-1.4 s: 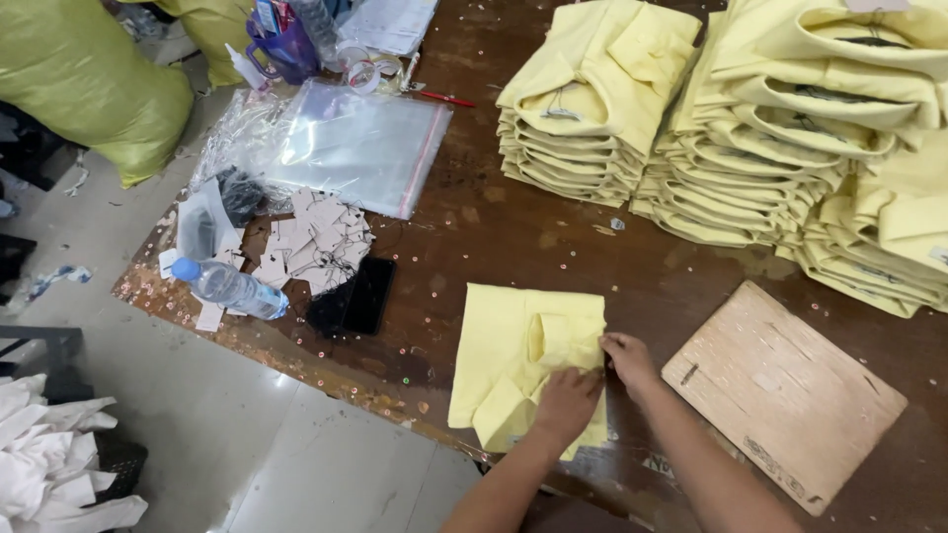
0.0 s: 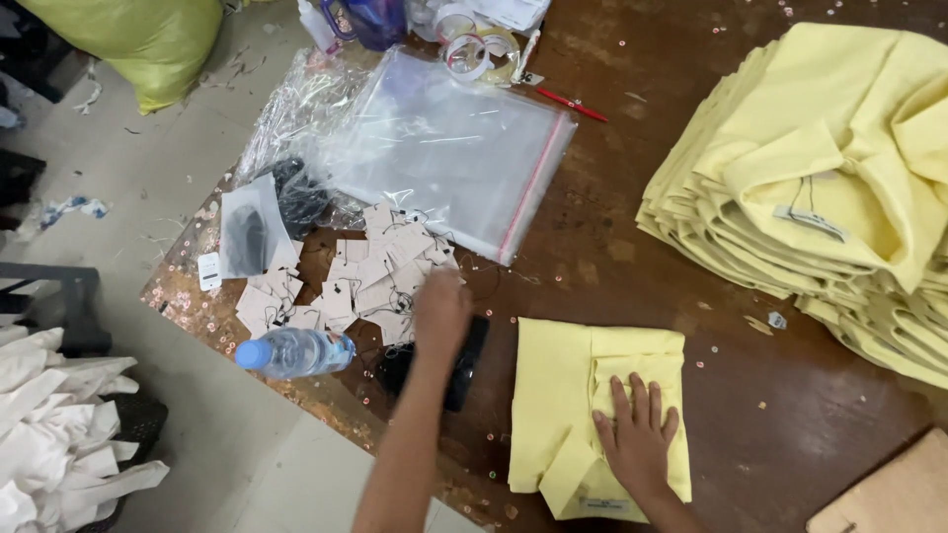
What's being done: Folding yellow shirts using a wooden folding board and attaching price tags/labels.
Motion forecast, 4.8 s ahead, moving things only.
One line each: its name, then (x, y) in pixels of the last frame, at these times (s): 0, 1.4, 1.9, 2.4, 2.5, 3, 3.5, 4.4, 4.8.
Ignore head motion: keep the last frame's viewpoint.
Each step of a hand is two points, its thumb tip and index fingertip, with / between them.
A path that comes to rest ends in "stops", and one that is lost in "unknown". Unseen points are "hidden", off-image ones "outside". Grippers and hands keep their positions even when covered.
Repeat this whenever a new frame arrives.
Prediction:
folded yellow shirt: (597, 415) (597, 415) (597, 415) (597, 415) (597, 415) (597, 415) (597, 415) (641, 479) (634, 461)
left hand: (461, 292)/(465, 279) outside outside outside outside outside outside outside outside
right hand: (599, 415)/(614, 380) outside outside outside outside outside outside outside outside

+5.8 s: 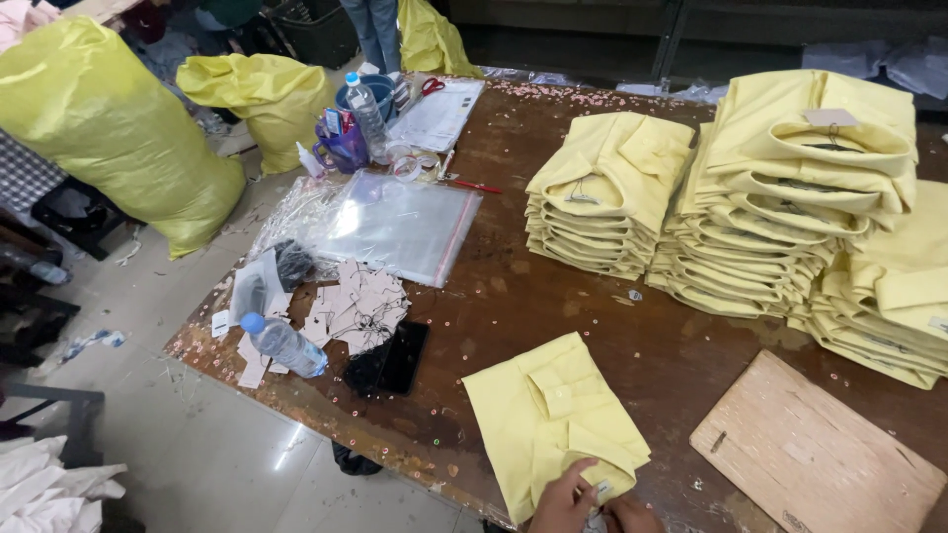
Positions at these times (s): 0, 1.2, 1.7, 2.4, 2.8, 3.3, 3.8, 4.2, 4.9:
folded yellow shirt: (554, 422) (554, 421) (554, 422) (555, 425) (551, 426) (546, 425) (560, 378) (571, 377) (562, 426)
pale pink hang tag with black string: hidden hidden hidden hidden hidden (560, 443) (559, 393) (569, 394) (569, 454)
left hand: (593, 489)/(597, 459) (594, 497)/(594, 451) (599, 492)/(594, 451) (605, 492)/(609, 475) (565, 494)/(564, 466) (551, 504)/(555, 478) (513, 470)/(541, 439) (531, 459)/(542, 435) (513, 459)/(493, 435)
right hand: (608, 518)/(605, 510) (603, 496)/(600, 493) (605, 495)/(598, 492) (604, 508)/(623, 512) (624, 516)/(616, 509) (572, 453)/(571, 420) (595, 444)/(608, 411) (602, 462)/(611, 423) (619, 456)/(637, 451)

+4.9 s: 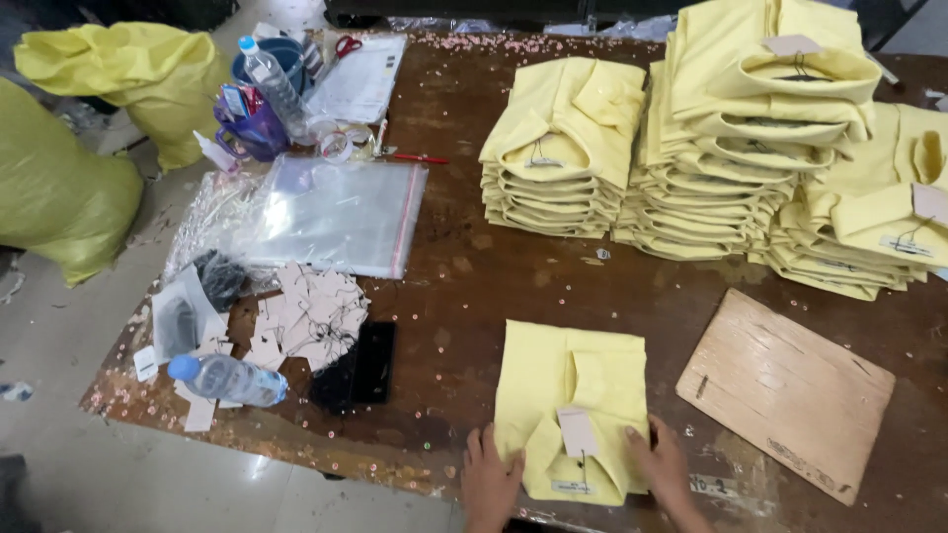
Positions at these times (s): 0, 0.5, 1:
folded yellow shirt: (572, 410) (534, 383) (572, 65)
pale pink hang tag with black string: (576, 431) (529, 406) (557, 96)
left hand: (522, 448)/(495, 426) (506, 401)/(502, 380) (523, 90)/(489, 63)
right hand: (627, 423)/(640, 412) (569, 369)/(568, 355) (631, 61)/(657, 41)

